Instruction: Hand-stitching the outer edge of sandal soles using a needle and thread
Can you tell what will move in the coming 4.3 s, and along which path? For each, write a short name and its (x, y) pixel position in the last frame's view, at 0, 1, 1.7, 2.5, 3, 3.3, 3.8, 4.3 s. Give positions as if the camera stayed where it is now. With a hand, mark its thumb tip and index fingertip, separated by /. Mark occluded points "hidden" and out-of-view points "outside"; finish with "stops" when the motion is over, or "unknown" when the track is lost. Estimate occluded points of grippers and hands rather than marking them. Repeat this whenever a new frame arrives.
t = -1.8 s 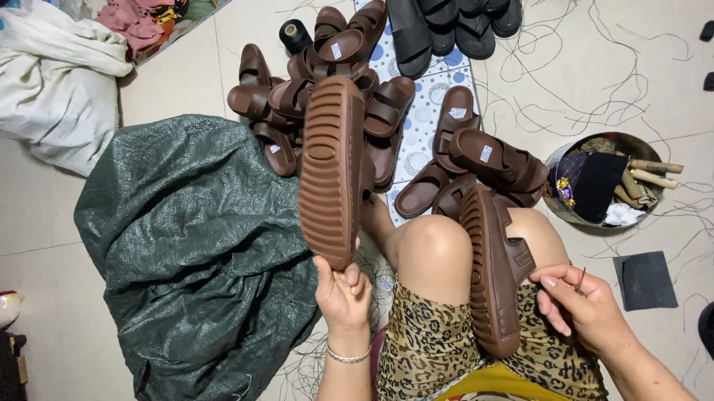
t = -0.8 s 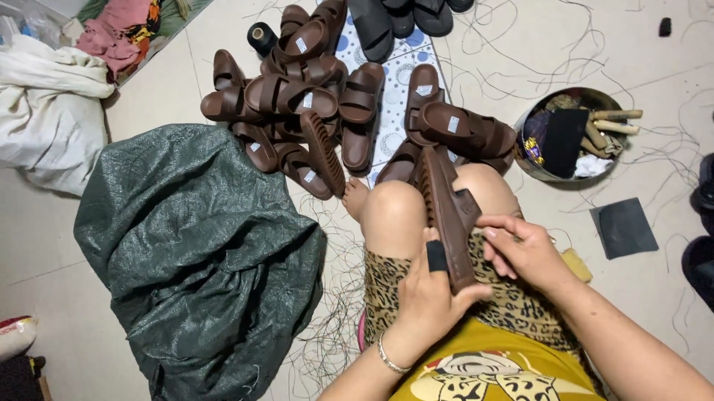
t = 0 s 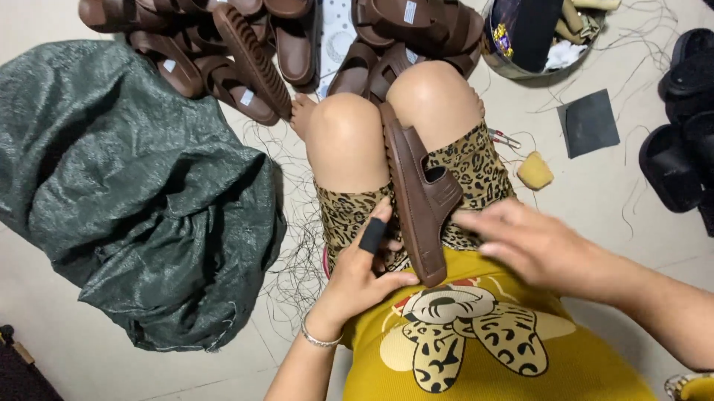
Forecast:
brown sandal: (418, 195) (417, 184) (414, 192) (427, 187) (428, 184) (428, 184) (428, 184) (426, 190)
stitching awl needle: hidden hidden (521, 254) (454, 266) (499, 228) (526, 206) (573, 166) (452, 238)
left hand: (418, 282)/(390, 206) (431, 261)/(387, 191) (372, 248)/(367, 227) (413, 288)/(411, 290) (379, 275)/(394, 279) (325, 172)/(329, 156) (258, 186)/(248, 180) (431, 270)/(403, 186)
right hand: (487, 247)/(454, 215) (430, 245)/(440, 237) (536, 260)/(499, 232) (445, 264)/(431, 271) (482, 179)/(490, 163) (495, 274)/(489, 275) (546, 171)/(538, 139) (491, 265)/(449, 234)

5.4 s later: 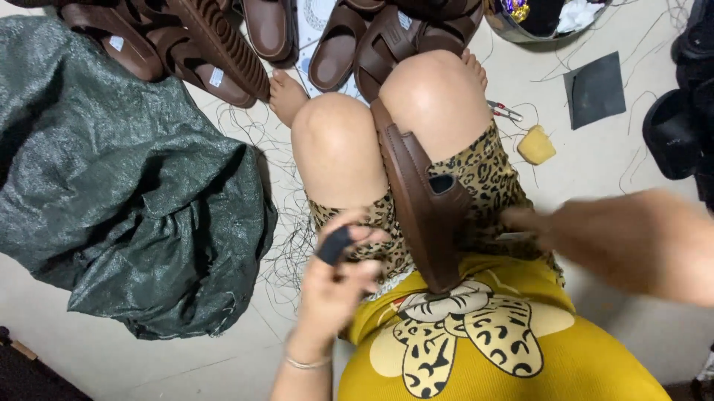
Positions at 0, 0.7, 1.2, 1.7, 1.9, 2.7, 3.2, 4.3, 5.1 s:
stitching awl needle: (515, 235) (470, 239) (486, 231) (502, 222) (495, 224) (467, 232) (449, 237) (450, 239) (504, 245)
left hand: (371, 264)/(364, 234) (403, 252)/(398, 217) (284, 239)/(282, 229) (428, 299)/(403, 305) (405, 271)/(402, 240) (371, 303)/(380, 311) (414, 270)/(394, 202) (411, 259)/(419, 247) (382, 252)/(373, 226)
right hand: (547, 267)/(496, 227) (477, 243)/(457, 223) (575, 162)/(578, 142) (487, 234)/(466, 186) (497, 279)/(490, 279) (517, 179)/(517, 175) (499, 263)/(450, 238) (477, 252)/(455, 227) (489, 258)/(483, 252)

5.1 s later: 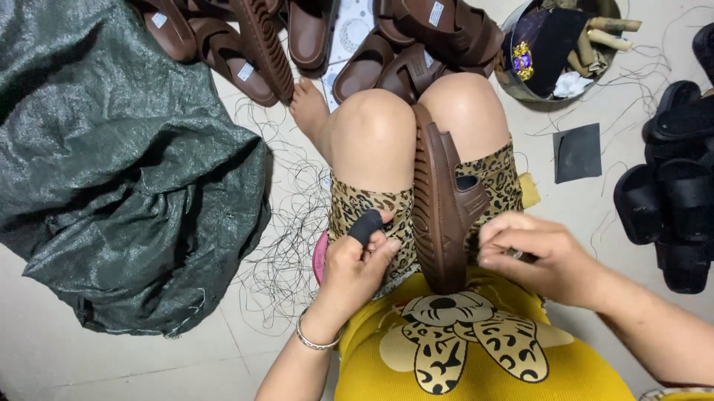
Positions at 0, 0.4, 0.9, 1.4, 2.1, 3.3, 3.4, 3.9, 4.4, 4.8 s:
brown sandal: (444, 200) (444, 200) (444, 200) (444, 200) (444, 200) (447, 204) (448, 200) (457, 190) stops
stitching awl needle: (508, 254) (484, 240) hidden hidden hidden (444, 240) (445, 239) (513, 233) stops
left hand: (393, 243)/(389, 216) (387, 246)/(386, 222) (268, 223)/(260, 197) (431, 252)/(415, 225) (336, 228)/(322, 199) (411, 250)/(417, 242) (423, 250)/(431, 234) (377, 217)/(368, 195) (462, 259)/(451, 266) (411, 224)/(420, 207)
right hand: (492, 265)/(487, 258) (499, 241)/(488, 223) (704, 128)/(687, 131) (494, 280)/(484, 271) (536, 211)/(521, 173) (461, 249)/(459, 222) (472, 257)/(461, 224) (486, 247)/(484, 250) (486, 224)/(477, 231) (522, 191)/(521, 191)

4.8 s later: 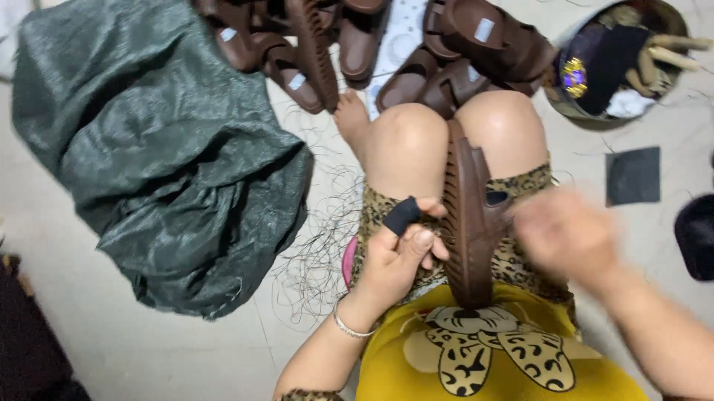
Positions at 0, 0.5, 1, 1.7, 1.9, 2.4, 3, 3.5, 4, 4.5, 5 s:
brown sandal: (473, 214) (473, 214) (473, 214) (469, 211) (467, 210) (469, 211) (453, 204) (453, 204) (453, 204) (453, 204) (472, 209)
stitching awl needle: (534, 256) (536, 258) (512, 251) (480, 241) (480, 239) (468, 236) (553, 251) (556, 216) (554, 217) (553, 218) (504, 260)
left hand: (425, 238)/(435, 221) (398, 229)/(420, 213) (316, 151)/(337, 158) (456, 261)/(449, 188) (456, 257)/(450, 190) (423, 273)/(432, 262) (429, 242)/(429, 216) (258, 224)/(258, 220) (43, 328)/(35, 328) (322, 244)/(313, 222) (481, 257)/(441, 195)
right hand: (546, 207)/(543, 208) (521, 271)/(510, 237) (550, 197)/(547, 241) (520, 278)/(479, 237) (516, 274)/(477, 233) (486, 249)/(480, 224) (522, 266)/(508, 256) (539, 227)/(528, 219) (554, 200)/(544, 205) (537, 231)/(532, 234) (527, 255)/(514, 259)

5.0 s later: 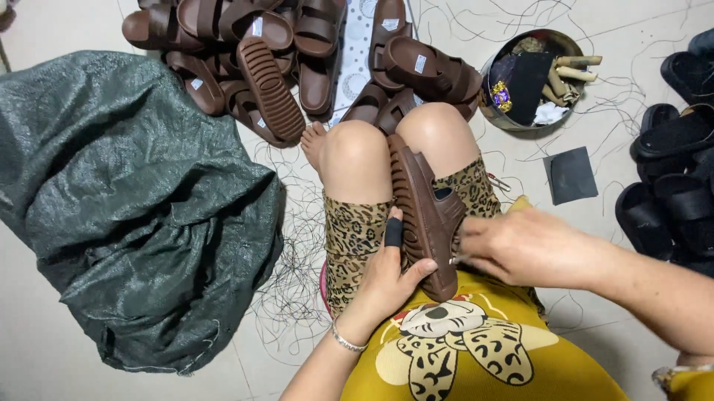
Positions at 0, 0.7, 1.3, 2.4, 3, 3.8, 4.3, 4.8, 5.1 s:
brown sandal: (424, 218) (411, 237) (418, 223) (426, 225) (424, 223) (422, 225) (422, 225) (422, 225) (431, 222)
stitching awl needle: (457, 261) (470, 258) (481, 256) (437, 244) (432, 241) (492, 232) (476, 225) hidden hidden
left hand: (435, 260)/(398, 210) (424, 284)/(387, 233) (385, 246)/(405, 230) (420, 266)/(402, 192) (423, 262)/(400, 191) (376, 235)/(375, 218) (420, 248)/(405, 252) (411, 263)/(409, 267) (325, 269)/(340, 281)
right hand: (476, 253)/(467, 259) (554, 143)/(553, 145) (483, 278)/(464, 248) (476, 275)/(439, 234) (462, 260)/(437, 233) (526, 248)/(492, 217) (454, 237)/(461, 247) (434, 229)/(430, 236) (418, 257)/(409, 254)

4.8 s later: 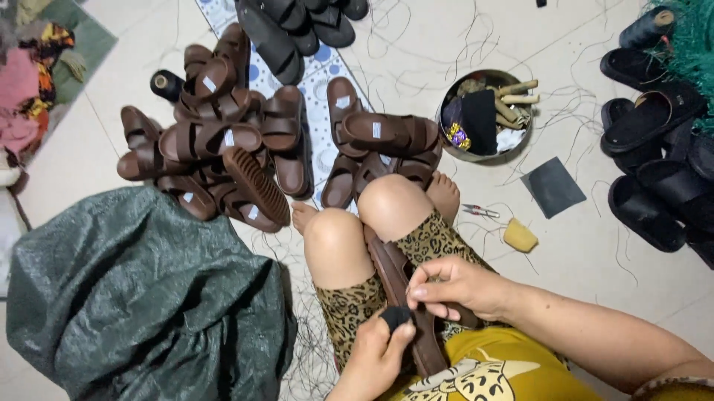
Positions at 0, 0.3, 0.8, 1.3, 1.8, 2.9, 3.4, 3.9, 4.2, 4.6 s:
stitching awl needle: hidden hidden hidden (473, 313) hidden (424, 307) (420, 308) (416, 309) (533, 247) (421, 301)
left hand: (406, 330)/(406, 333) (329, 348)/(346, 359) (375, 361)/(396, 367) (275, 268)/(294, 251) (261, 255)/(284, 241) (410, 336)/(378, 264) (416, 324)/(382, 265) (383, 317)/(385, 303) (359, 312)/(353, 293) (283, 302)/(259, 287)
right hand: (417, 295)/(416, 302) (408, 326)/(400, 324) (521, 206)/(518, 185) (450, 328)/(460, 351) (472, 335)/(470, 343) (475, 328)/(423, 303) (435, 321)/(409, 290) (432, 316)/(421, 289) (539, 271)/(500, 247) (454, 311)/(415, 297)

